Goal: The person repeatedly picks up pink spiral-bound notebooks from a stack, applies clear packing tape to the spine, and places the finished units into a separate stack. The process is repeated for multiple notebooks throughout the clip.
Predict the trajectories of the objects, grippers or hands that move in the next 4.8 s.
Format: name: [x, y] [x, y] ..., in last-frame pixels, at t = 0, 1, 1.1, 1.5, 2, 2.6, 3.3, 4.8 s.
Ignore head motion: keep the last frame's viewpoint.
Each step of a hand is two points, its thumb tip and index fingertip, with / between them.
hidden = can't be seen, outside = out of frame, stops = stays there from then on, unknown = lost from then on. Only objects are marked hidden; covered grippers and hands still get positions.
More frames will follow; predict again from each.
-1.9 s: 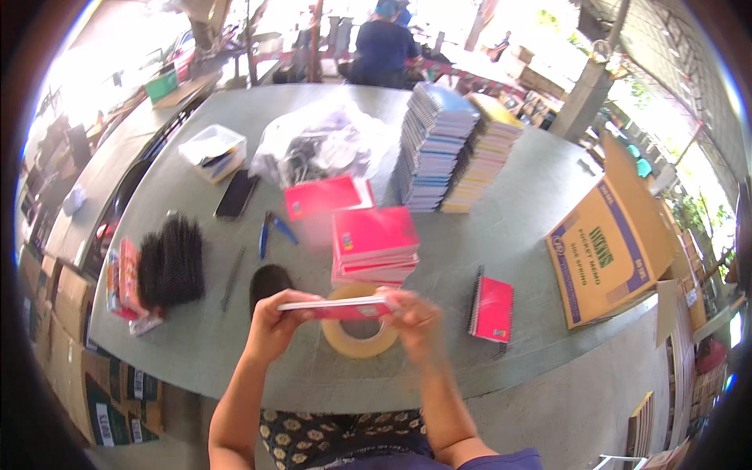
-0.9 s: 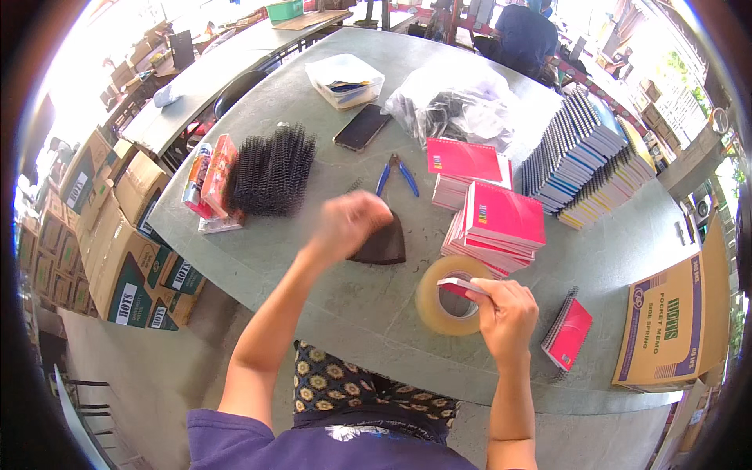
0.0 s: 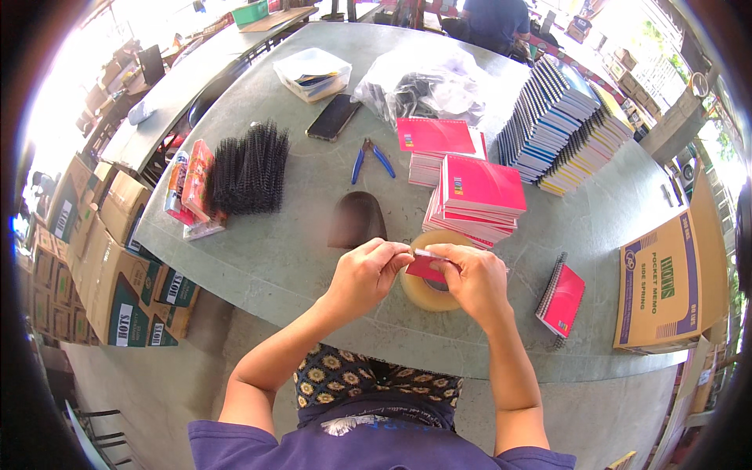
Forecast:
pink pocket notebook: [437, 267] [450, 266] [451, 265] [451, 273] [449, 274] [449, 275] [450, 276] [461, 264]
blue-handled cutting pliers: [370, 156] [370, 156] [377, 157] [350, 154] [406, 251] [390, 229] [385, 258] hidden
dark rounded rubber pad: [357, 220] [357, 220] [357, 220] [357, 220] [357, 220] [357, 220] [357, 220] [342, 144]
black spiral binding coil: [350, 183] [374, 236] [363, 247] [364, 258] hidden hidden [361, 228] [395, 237]
left hand: [406, 261]/[407, 249] [390, 174]/[375, 170] [395, 169]/[371, 154] [347, 175]/[337, 152] [405, 271]/[406, 245] [392, 258]/[385, 222] [367, 284]/[358, 258] [340, 127]/[332, 92]
right hand: [441, 264]/[434, 251] [419, 267]/[424, 249] [416, 267]/[422, 249] [407, 265]/[421, 261] [417, 269]/[423, 260] [413, 263]/[421, 254] [412, 262]/[420, 254] [469, 271]/[472, 257]

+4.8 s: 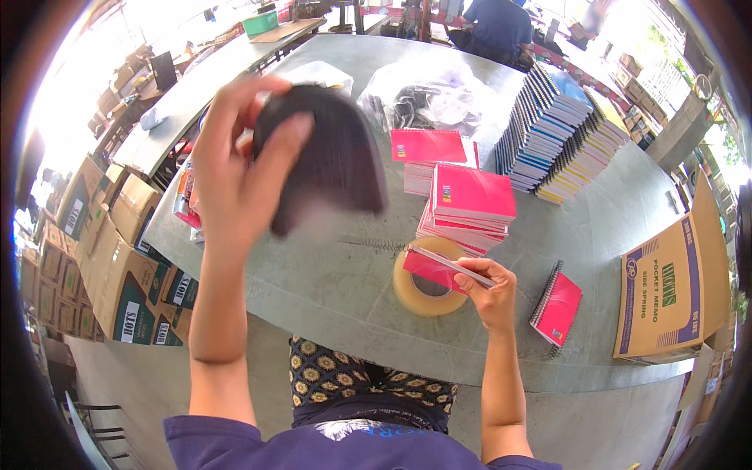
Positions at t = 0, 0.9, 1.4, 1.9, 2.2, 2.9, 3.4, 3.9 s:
pink pocket notebook: [447, 270] [441, 278] [445, 277] [430, 253] [433, 259] [447, 268] stops
dark rounded rubber pad: [320, 155] [384, 262] [407, 278] [404, 352] [373, 243] [406, 261] [418, 264] [437, 306]
black spiral binding coil: [374, 243] hidden hidden [392, 231] [410, 245] hidden hidden [367, 242]
left hand: [315, 139]/[306, 107] [383, 263]/[395, 251] [396, 259]/[403, 240] [413, 338]/[420, 322] [381, 247]/[385, 229] [387, 246]/[391, 229] [398, 246]/[408, 226] [425, 287]/[427, 271]
right hand: [455, 277]/[458, 263] [449, 282]/[449, 270] [451, 281]/[450, 267] [442, 260]/[441, 246] [442, 260]/[441, 249] [439, 272]/[441, 258] stops

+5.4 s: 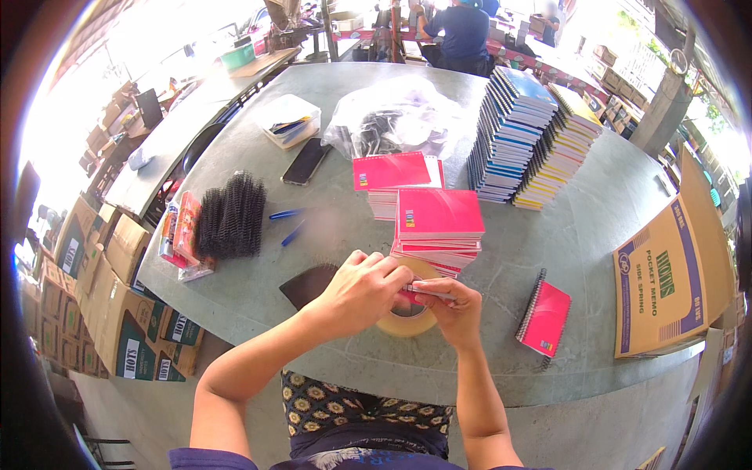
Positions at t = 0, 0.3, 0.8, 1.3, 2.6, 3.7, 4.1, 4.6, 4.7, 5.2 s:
pink pocket notebook: [421, 294] [420, 295] [419, 292] [418, 292] [422, 287] [420, 288] [423, 291] [415, 281] [411, 279] [394, 276]
black spiral binding coil: [414, 288] [415, 288] [417, 288] [419, 288] [427, 283] [425, 288] [431, 283] [427, 279] [424, 280] [385, 261]
left hand: [400, 292]/[401, 283] [396, 295]/[400, 282] [407, 296]/[403, 275] [399, 298]/[404, 273] [406, 295]/[411, 270] [405, 294]/[411, 270] [416, 289]/[424, 268] [423, 288]/[430, 271] [428, 289]/[434, 268] [439, 301]/[448, 288]
right hand: [418, 297]/[419, 285] [418, 297]/[417, 287] [422, 295]/[423, 281] [415, 298]/[416, 283] [420, 297]/[423, 279] [424, 295]/[430, 269] [437, 288]/[437, 273] [435, 292]/[437, 280] [436, 292]/[438, 281] [437, 299]/[437, 286]

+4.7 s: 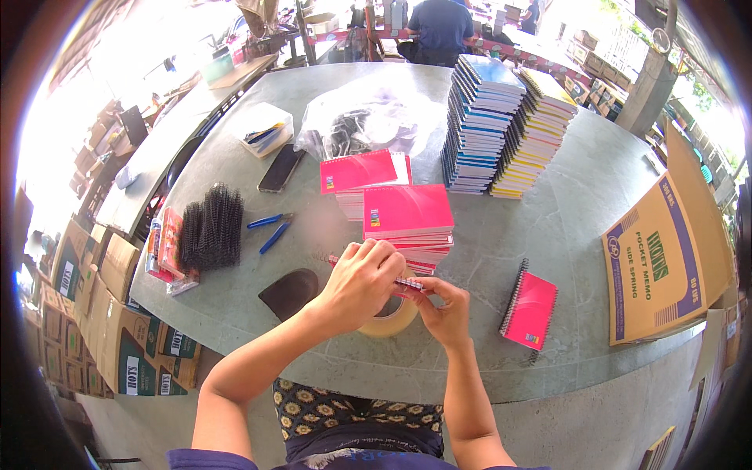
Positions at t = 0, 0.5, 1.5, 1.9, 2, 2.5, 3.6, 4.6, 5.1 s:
pink pocket notebook: [382, 280] [365, 277] [538, 306] [528, 312] [529, 312] [535, 310] stops
pink pocket notebook: [408, 208] [408, 208] [408, 208] [408, 208] [408, 208] [408, 208] [394, 276] [385, 289] [376, 285]
dark rounded rubber pad: [289, 294] [289, 294] [289, 294] [289, 294] [289, 294] [289, 294] [298, 292] [324, 256] [324, 256]
black spiral binding coil: [394, 280] [353, 263] [556, 316] [551, 319] [550, 320] [561, 319] hidden hidden hidden
black spiral binding coil: hidden hidden hidden hidden hidden hidden hidden [228, 203] [263, 274]
left hand: [398, 288]/[403, 267] [410, 300]/[418, 286] [517, 347]/[535, 330] [515, 288]/[505, 278] [522, 290]/[509, 277] [491, 282]/[488, 251] [301, 309]/[290, 295] [241, 214]/[234, 216] [238, 269]/[231, 252]
right hand: [409, 291]/[410, 279] [411, 297]/[410, 284] [562, 311]/[567, 299] [541, 338]/[552, 308] [540, 339]/[553, 308] [573, 357]/[590, 328] [397, 280]/[397, 272] [386, 287]/[380, 278] [358, 282]/[357, 275]

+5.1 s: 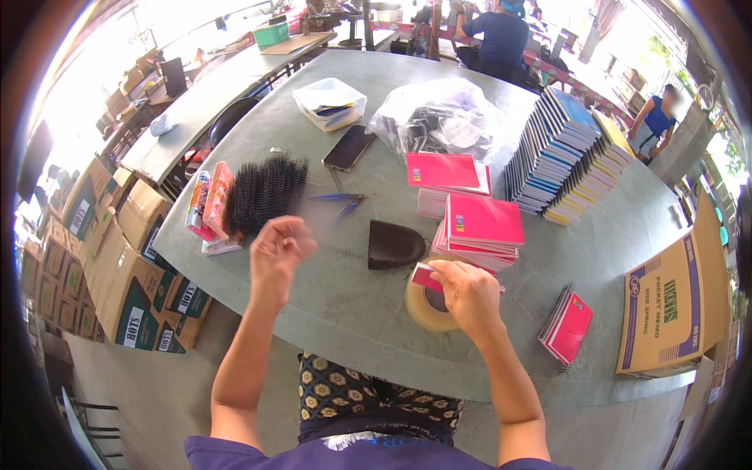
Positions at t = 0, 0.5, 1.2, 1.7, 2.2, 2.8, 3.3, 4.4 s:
pink pocket notebook: [447, 281] [446, 285] [446, 286] [448, 283] [455, 288] [454, 292] [464, 292] [470, 300]
dark rounded rubber pad: [395, 244] [395, 244] [395, 244] [398, 249] [402, 261] [418, 321] [443, 307] [355, 314]
black spiral binding coil: [337, 250] [410, 275] [412, 273] [384, 260] [397, 264] [411, 269] [460, 282] [473, 301]
left hand: [310, 241]/[305, 222] [405, 287]/[410, 268] [405, 279]/[404, 269] [411, 248]/[412, 224] [374, 257]/[383, 226] [418, 303]/[432, 291] [440, 291]/[455, 276] [445, 298]/[456, 279]
right hand: [436, 276]/[435, 269] [434, 275]/[434, 268] [436, 287]/[429, 273] [431, 280]/[434, 266] [467, 292]/[467, 280] [463, 301]/[464, 290] [463, 305]/[462, 292] [473, 308]/[474, 286]

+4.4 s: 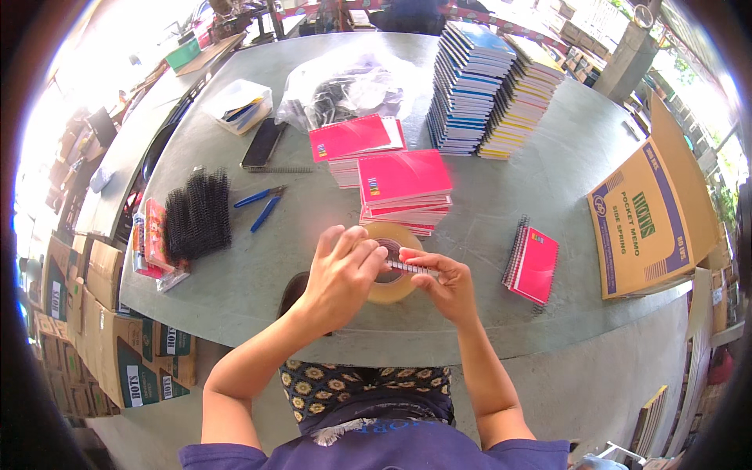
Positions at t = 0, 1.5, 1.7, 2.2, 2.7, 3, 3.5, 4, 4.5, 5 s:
pink pocket notebook: [399, 267] [484, 254] [545, 264] [535, 261] stops
pink pocket notebook: [404, 175] [404, 175] [404, 175] [404, 175] [406, 186] [391, 196] [408, 175] [391, 166] [401, 264] [391, 268]
black spiral binding coil: [402, 267] [483, 241] [525, 256] [516, 254] stops
left hand: [379, 270]/[382, 248] [380, 268]/[381, 223] [381, 279]/[380, 247] [370, 276]/[370, 260] [338, 296]/[336, 284] [376, 255]/[375, 243] [362, 268]/[361, 260] [368, 263]/[363, 240] [390, 273]/[383, 234] [380, 282]/[386, 269]
right hand: [415, 272]/[409, 248] [508, 274]/[510, 257] [530, 287]/[537, 269] [511, 290]/[518, 275] [393, 221]/[382, 203] [413, 219]/[414, 204] [403, 194]/[393, 188] [402, 190]/[402, 174] [416, 265]/[426, 252] [396, 276]/[415, 246]

